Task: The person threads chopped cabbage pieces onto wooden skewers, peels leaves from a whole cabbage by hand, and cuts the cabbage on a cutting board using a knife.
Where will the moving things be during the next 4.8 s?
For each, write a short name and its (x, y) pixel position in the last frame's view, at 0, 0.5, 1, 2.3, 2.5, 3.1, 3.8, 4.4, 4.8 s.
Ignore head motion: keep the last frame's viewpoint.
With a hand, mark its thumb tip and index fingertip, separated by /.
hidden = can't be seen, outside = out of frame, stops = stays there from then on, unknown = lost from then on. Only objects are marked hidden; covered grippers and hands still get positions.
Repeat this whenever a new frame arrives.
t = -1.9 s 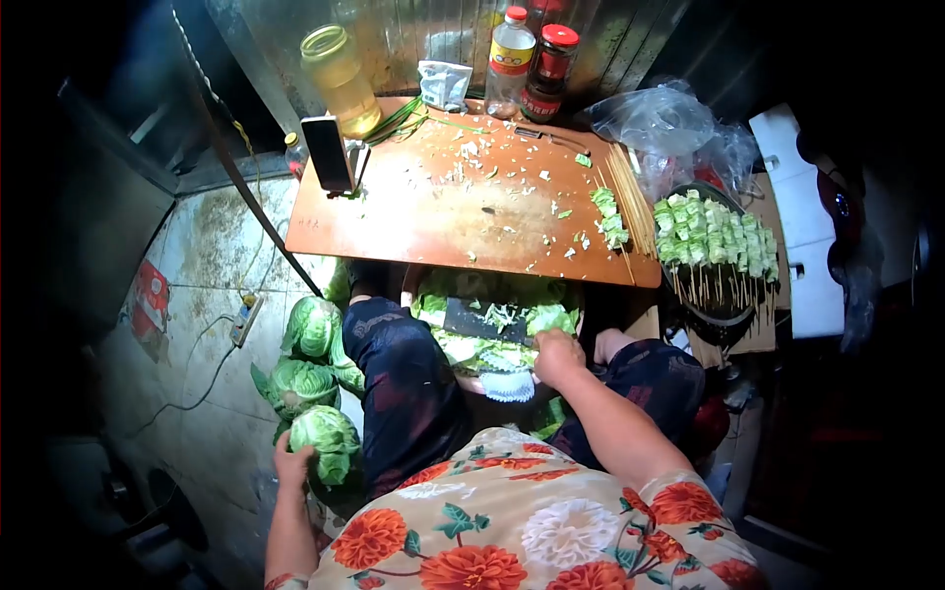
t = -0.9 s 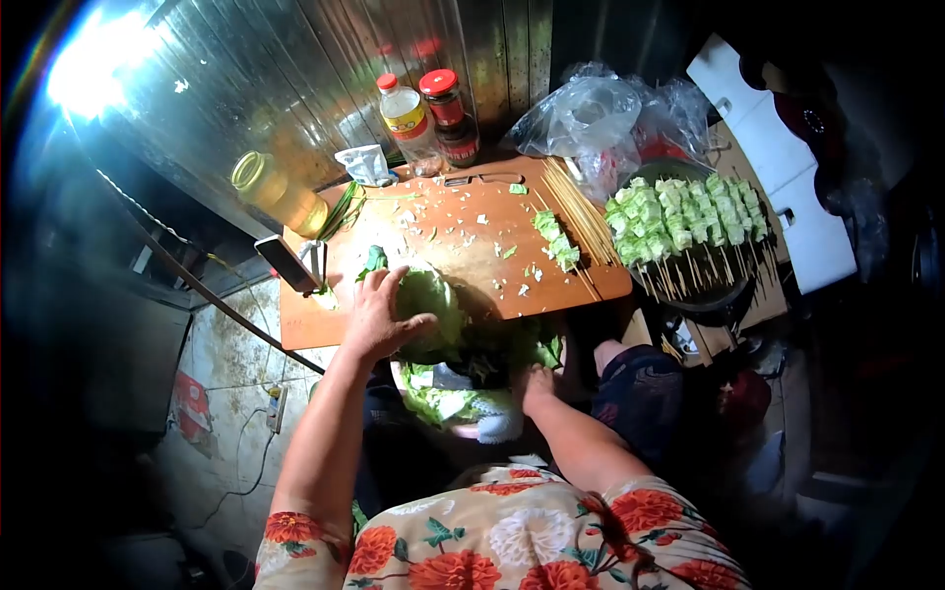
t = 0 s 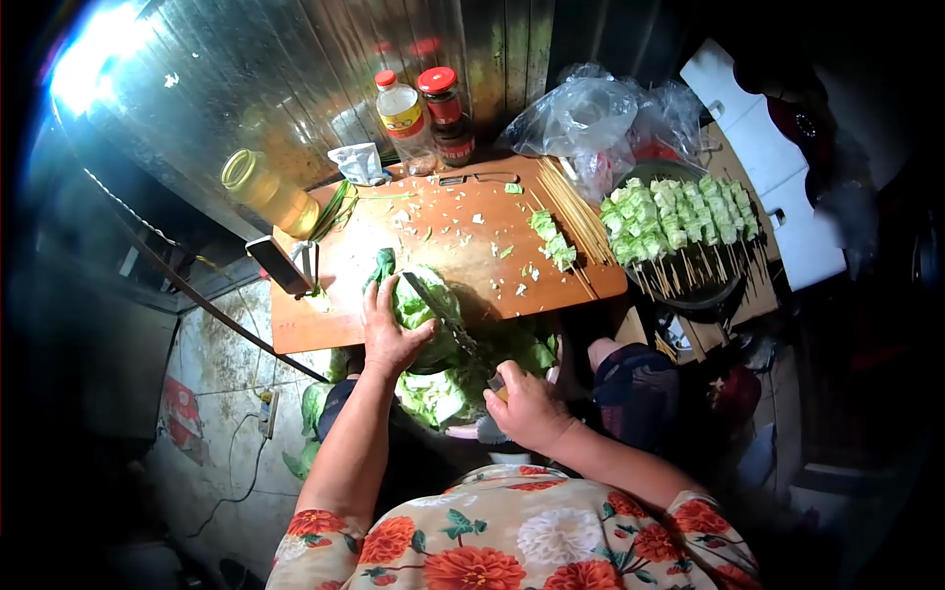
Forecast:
green cabbage head: (422, 313) (426, 312) (427, 311) (429, 307) (418, 306) (401, 313) (403, 330) (406, 352) (432, 384)
cleaver with wooden handle: (450, 324) (448, 316) (441, 292) (464, 316) (476, 320) (493, 237) (497, 245) stops
left hand: (426, 325)/(390, 277) (433, 323)/(398, 275) (435, 319)/(399, 274) (430, 310)/(397, 266) (413, 311)/(384, 269) (391, 336)/(371, 284) (396, 322)/(356, 301) (385, 353)/(370, 330) (402, 390)/(415, 355)
right hand: (488, 395)/(501, 376) (485, 384)/(498, 371) (475, 349)/(486, 341) (484, 371)/(498, 361) (501, 376)/(513, 365) (502, 291)/(501, 264) (432, 355)/(442, 334) (440, 383)/(450, 332) (476, 356)/(465, 329)

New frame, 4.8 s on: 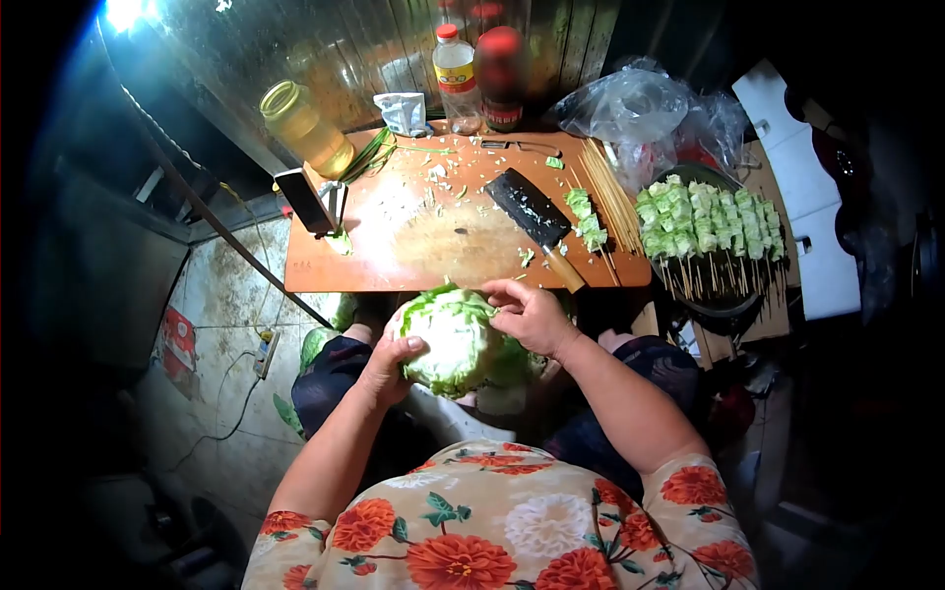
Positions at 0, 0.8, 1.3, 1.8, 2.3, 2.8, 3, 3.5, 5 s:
green cabbage head: (447, 339) (473, 348) (517, 355) (548, 357) (496, 381) (487, 391) (493, 390) (522, 386) (421, 370)
dark green outer cabbage leaf: hidden hidden (372, 357) (402, 421) (402, 421) (402, 421) (402, 421) hidden hidden
pale green cabbage leaf: hidden hidden hidden hidden hidden hidden (447, 395) (427, 412) hidden
left hand: (418, 340)/(434, 308) (444, 343)/(465, 316) (417, 337)/(448, 326) (450, 366)/(449, 337) (469, 404)/(447, 362) (457, 414)/(439, 372) (437, 411)/(446, 381) (411, 421)/(440, 388) (363, 355)/(423, 343)
right hand: (497, 318)/(490, 289) (492, 336)/(502, 305) (567, 326)/(520, 321) (592, 341)/(552, 325) (507, 399)/(529, 339) (491, 410)/(518, 349) (499, 409)/(518, 346) (572, 366)/(525, 352) (495, 375)/(488, 344)

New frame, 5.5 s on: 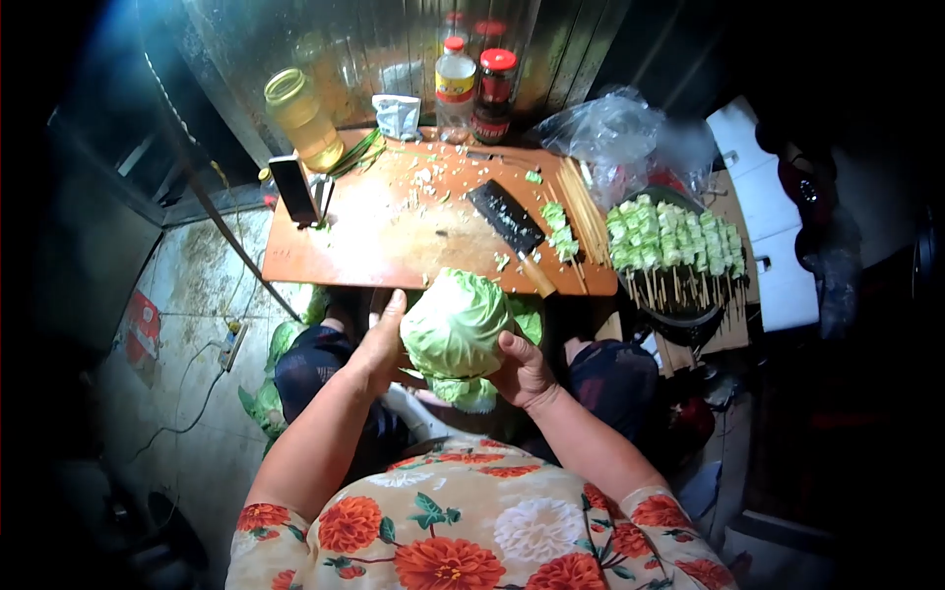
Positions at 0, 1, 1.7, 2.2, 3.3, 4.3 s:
green cabbage head: (456, 326) (449, 233) stops
cleaver with wooden handle: (508, 221) (508, 221) (505, 206) (469, 233) (450, 214) (454, 236)
left hand: (398, 294)/(436, 322) (445, 252)/(421, 203) (444, 243)/(417, 212) (442, 240)/(416, 209) (444, 250)/(425, 208) (440, 248)/(425, 208)
right hand: (505, 334)/(475, 311) (488, 254)/(502, 230) (512, 269)/(516, 268) (490, 301)/(494, 305) (463, 250)/(476, 270) (472, 283)/(494, 289)

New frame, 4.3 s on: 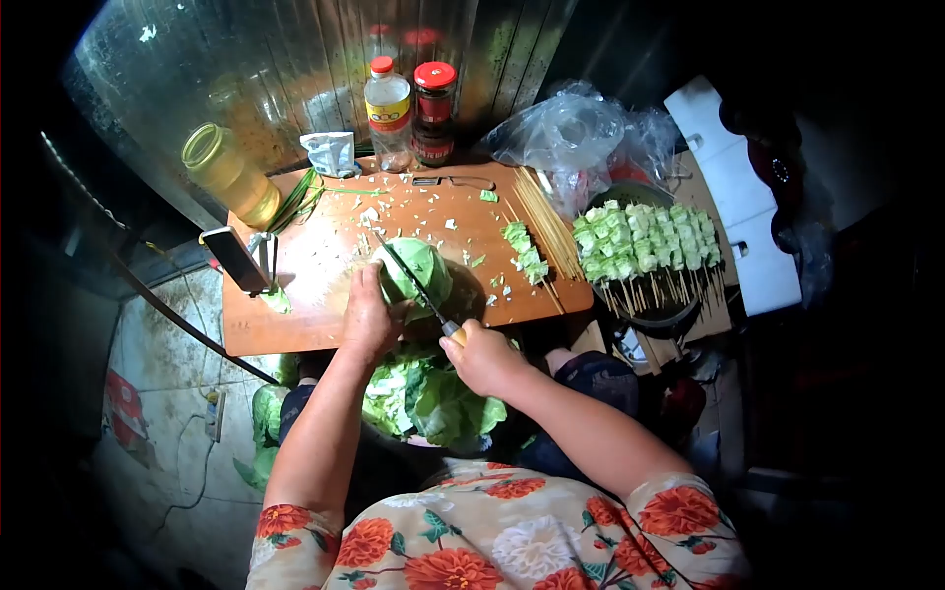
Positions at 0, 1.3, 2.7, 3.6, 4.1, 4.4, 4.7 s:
green cabbage head: (412, 279) (412, 274) (432, 278) (387, 282) stops
cleaver with wooden handle: (415, 283) (407, 275) (459, 217) (408, 292) (401, 284) (389, 276) (375, 266)
left hand: (404, 305)/(379, 265) (401, 287)/(364, 263) (422, 292)/(398, 265) (360, 285)/(359, 278) (361, 282)/(362, 280) (359, 278)/(362, 283) (354, 281)/(360, 284)
right hand: (446, 344)/(470, 341) (435, 325)/(452, 325) (473, 310)/(484, 312) (455, 358)/(474, 361) (444, 343)/(464, 346) (428, 332)/(449, 335) (412, 315)/(434, 319)

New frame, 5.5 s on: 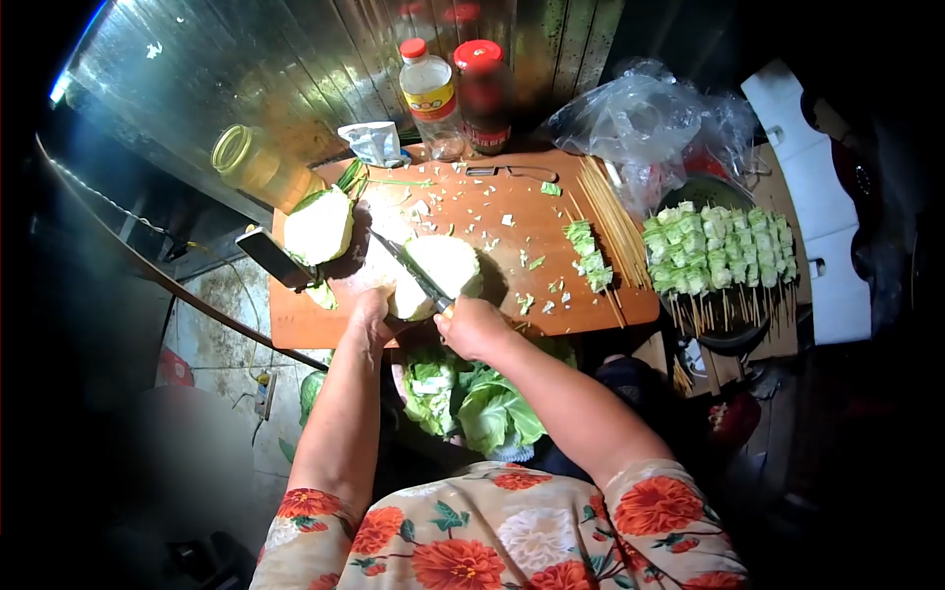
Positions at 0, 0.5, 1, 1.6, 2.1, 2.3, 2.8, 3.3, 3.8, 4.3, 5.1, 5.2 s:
green cabbage head: (436, 276) (447, 271) (447, 271) (447, 271) (447, 271) (447, 271) (447, 271) (446, 270) (460, 270) (438, 291) stops
cleaver with wooden handle: (413, 271) (421, 280) (411, 329) (411, 318) (405, 310) (408, 300) (415, 278) (450, 244) (492, 237) (499, 280) (472, 295) (470, 293)
cabbage wedge: hidden (391, 295) (404, 328) (405, 329) (381, 327) (355, 299) (339, 304) stops
left hand: (390, 278)/(400, 279) (381, 301)/(366, 288) (405, 348)/(379, 319) (408, 348)/(382, 319) (380, 337)/(362, 310) (347, 319)/(331, 285) (385, 314)/(369, 285) (434, 294)/(424, 285) (449, 273)/(434, 255) (442, 308)/(408, 294) (454, 321)/(414, 310) (452, 322)/(412, 309)
right hand: (438, 319)/(458, 319) (451, 336)/(473, 338) (450, 389)/(474, 378) (449, 371)/(472, 367) (442, 358)/(461, 353) (446, 359)/(467, 353) (452, 352)/(465, 334) (482, 338)/(500, 329) (514, 323)/(525, 323) (495, 346)/(503, 355) (475, 361)/(491, 367) (474, 355)/(491, 362)

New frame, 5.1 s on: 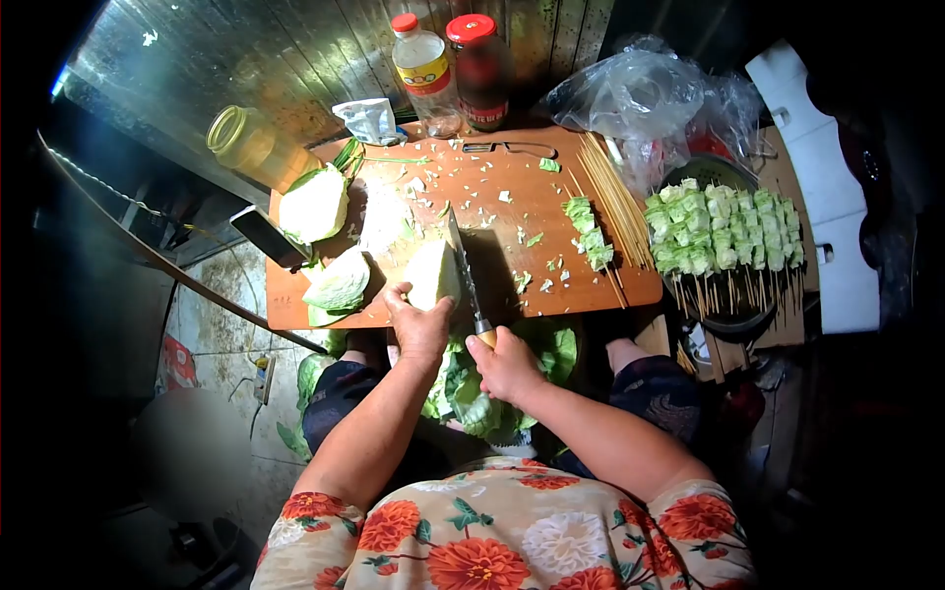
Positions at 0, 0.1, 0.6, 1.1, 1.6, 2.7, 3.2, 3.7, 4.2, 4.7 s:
green cabbage head: (431, 276) (432, 275) (428, 286) (432, 286) (434, 285) (400, 286) (413, 283) (444, 291) (442, 282) (441, 280)
cleaver with wooden handle: (467, 271) (465, 269) (487, 253) (438, 282) (443, 266) (496, 331) (508, 239) (516, 244) stops
left hand: (448, 299)/(408, 288) (446, 300)/(406, 287) (423, 304)/(402, 273) (430, 305)/(409, 277) (428, 303)/(408, 274) (396, 286)/(381, 294) (388, 284)/(362, 256) (430, 295)/(431, 285) (435, 278)/(430, 268) (430, 272)/(429, 267)
right hand: (470, 340)/(486, 347) (469, 333)/(486, 341) (483, 317)/(499, 324) (473, 357)/(497, 353) (472, 329)/(497, 331) (572, 352)/(572, 335) (559, 292)/(569, 281) (476, 311)/(476, 280) (456, 306)/(459, 276) (450, 299)/(457, 276)

